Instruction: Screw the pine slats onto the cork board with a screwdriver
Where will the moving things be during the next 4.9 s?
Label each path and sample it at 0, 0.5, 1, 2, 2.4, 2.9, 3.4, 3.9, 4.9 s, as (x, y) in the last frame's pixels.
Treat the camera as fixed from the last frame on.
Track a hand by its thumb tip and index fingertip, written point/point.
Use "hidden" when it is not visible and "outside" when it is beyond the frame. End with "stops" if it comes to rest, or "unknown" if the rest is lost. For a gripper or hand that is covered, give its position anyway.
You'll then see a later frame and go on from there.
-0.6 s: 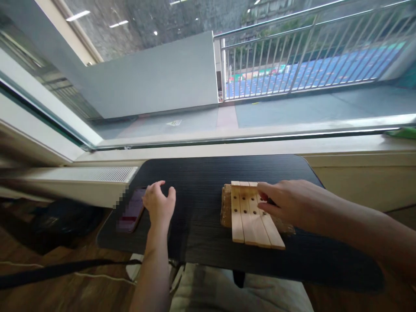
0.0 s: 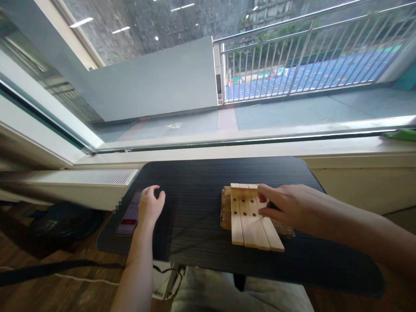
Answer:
pine slat panel with holes: (251, 216) (257, 217) (265, 227) (264, 220) (261, 222) (252, 222) (249, 225) (255, 227) (255, 227)
small black screwdriver: hidden hidden (263, 191) (268, 198) (267, 201) (262, 202) (265, 202) (269, 203) (272, 208)
left hand: (161, 190)/(161, 188) (221, 186)/(223, 185) (272, 198)/(262, 197) (274, 200)/(270, 197) (267, 202)/(267, 199) (259, 201)/(264, 197) (263, 205)/(268, 199) (270, 201)/(273, 195) (274, 206)/(284, 202)
right hand: (262, 208)/(264, 205) (263, 209)/(261, 205) (259, 206)/(261, 203) (273, 186)/(270, 186) (271, 193)/(263, 189) (260, 191)/(250, 188) (256, 190)/(249, 190) (265, 192)/(257, 191) (257, 186)/(251, 191)

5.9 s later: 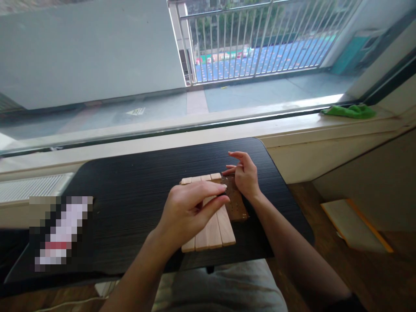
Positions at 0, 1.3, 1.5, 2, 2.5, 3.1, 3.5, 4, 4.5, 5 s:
small black screwdriver: hidden (221, 196) (221, 196) (219, 196) (221, 197) (221, 195) (223, 190) (223, 185) (220, 188) (220, 190)
left hand: (227, 200)/(226, 194) (220, 194)/(228, 188) (220, 194)/(228, 188) (219, 194)/(228, 188) (219, 195)/(231, 190) (218, 192)/(234, 184) (225, 197)/(230, 178) (229, 192)/(225, 186) (224, 191)/(224, 184) (222, 195)/(225, 190)
right hand: (235, 162)/(230, 157) (272, 154)/(267, 153) (291, 175)/(284, 173) (312, 194)/(295, 195) (279, 207)/(269, 211) (222, 200)/(212, 201) (223, 201)/(215, 204) (222, 199)/(215, 199) (223, 195)/(210, 197) (221, 199)/(212, 201)

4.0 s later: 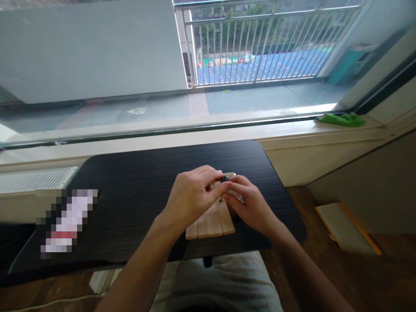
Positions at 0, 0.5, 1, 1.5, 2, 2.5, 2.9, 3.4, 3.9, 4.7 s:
small black screwdriver: (224, 180) (222, 183) (223, 184) (224, 183) (223, 184) (226, 185) (226, 184) (224, 185) (221, 185) (220, 187)
left hand: (231, 186)/(226, 181) (226, 185)/(226, 179) (224, 188)/(226, 185) (224, 186)/(230, 176) (230, 186)/(228, 182) (232, 187)/(235, 179) (227, 188)/(235, 178) (229, 190)/(225, 177) (226, 188)/(224, 183) (226, 190)/(220, 179)
right hand: (224, 194)/(216, 193) (225, 189)/(213, 191) (223, 193)/(214, 195) (223, 191)/(221, 194) (222, 193)/(216, 190) (224, 193)/(217, 194) (223, 193)/(219, 195) (220, 191)/(218, 193) (219, 196)/(214, 194) (219, 194)/(210, 186)

